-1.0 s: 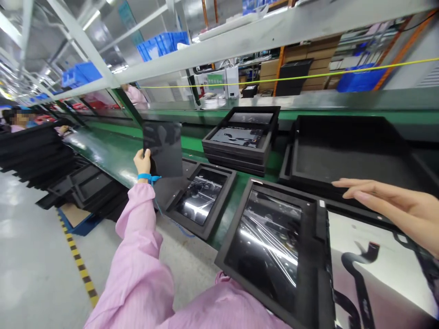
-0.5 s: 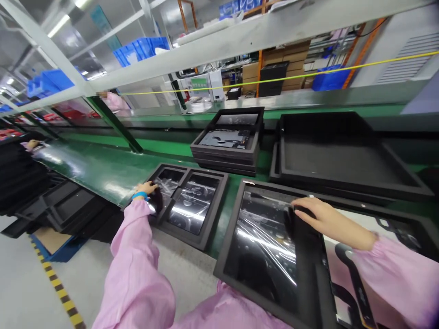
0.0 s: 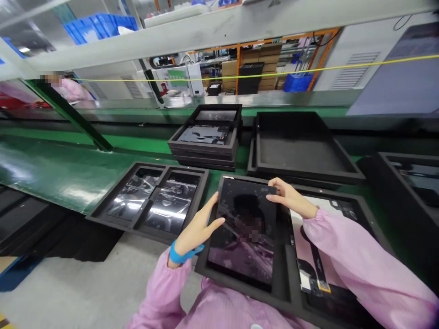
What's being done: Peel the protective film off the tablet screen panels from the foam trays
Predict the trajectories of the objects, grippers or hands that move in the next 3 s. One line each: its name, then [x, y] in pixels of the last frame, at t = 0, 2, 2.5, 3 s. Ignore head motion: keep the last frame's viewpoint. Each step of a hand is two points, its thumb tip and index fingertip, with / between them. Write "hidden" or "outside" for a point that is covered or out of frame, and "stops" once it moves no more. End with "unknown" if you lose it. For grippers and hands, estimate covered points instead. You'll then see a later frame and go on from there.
tablet screen panel: [244, 230] [339, 223] [299, 233] [312, 241]
clear protective film sheet: [244, 230] [348, 244] [286, 229] [306, 229]
left hand: [225, 220]/[218, 194] [284, 251]/[255, 187] [257, 231]/[231, 189] [268, 208]/[256, 179]

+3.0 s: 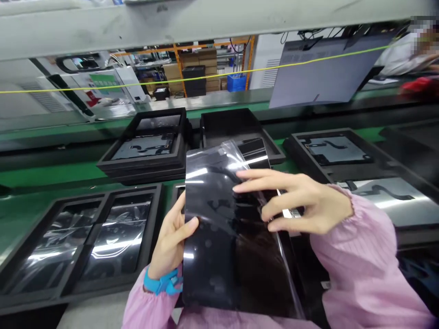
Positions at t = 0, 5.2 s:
tablet screen panel: [237, 233] [124, 242]
left hand: [200, 213]/[193, 185] [145, 199]/[193, 157]
right hand: [268, 231]/[268, 226] [296, 185]/[258, 164]

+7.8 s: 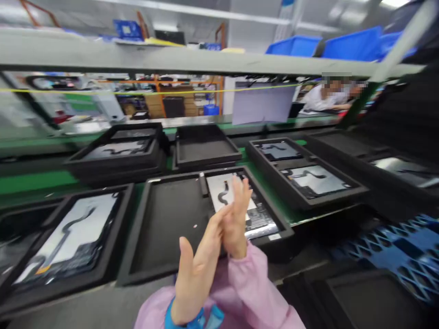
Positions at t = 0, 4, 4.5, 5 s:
tablet screen panel: [240, 203] [240, 203] [240, 203] [230, 183]
black two-slot foam tray: [202, 219] [202, 219] [202, 219] [208, 195]

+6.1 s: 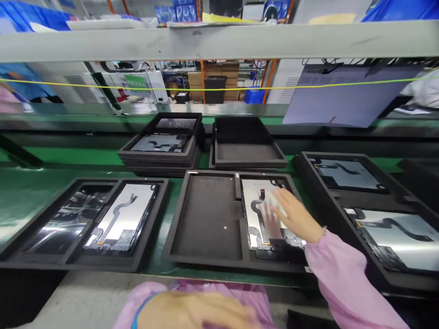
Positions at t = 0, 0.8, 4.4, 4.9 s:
tablet screen panel: [271, 215] [271, 220] [232, 223] [234, 235]
clear protective film sheet: hidden hidden [226, 211] [217, 187]
left hand: outside/[215, 310] [261, 267]/[266, 260] [203, 205]/[193, 173] [189, 188]/[184, 174]
right hand: [273, 205]/[270, 191] [244, 185]/[246, 183] [258, 222]/[259, 220] [243, 164]/[255, 178]

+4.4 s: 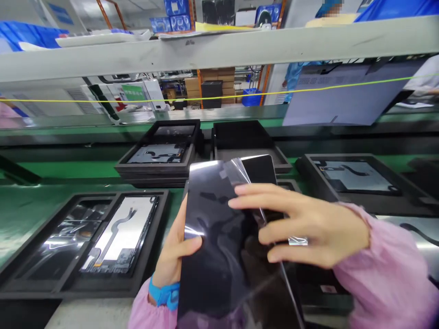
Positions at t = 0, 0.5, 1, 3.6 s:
tablet screen panel: [237, 251] [241, 262] [240, 254] [60, 239]
clear protective film sheet: [230, 238] [218, 213] [212, 199] hidden
left hand: [203, 229]/[192, 189] [188, 207]/[182, 189] [191, 213]/[182, 195] [222, 288]/[207, 204]
right hand: [267, 252]/[268, 247] [246, 185]/[260, 200] [252, 182]/[261, 195] [262, 157]/[264, 154]

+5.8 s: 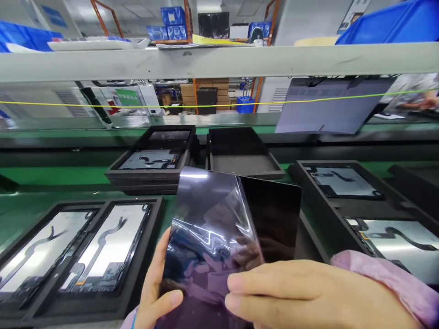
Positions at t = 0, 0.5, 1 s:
clear protective film sheet: [211, 238] [210, 205] [207, 201]
left hand: [180, 281]/[169, 233] [173, 232]/[174, 208] [180, 230]/[176, 207]
right hand: outside/[234, 307] [244, 202]/[255, 214] [248, 191]/[257, 207]

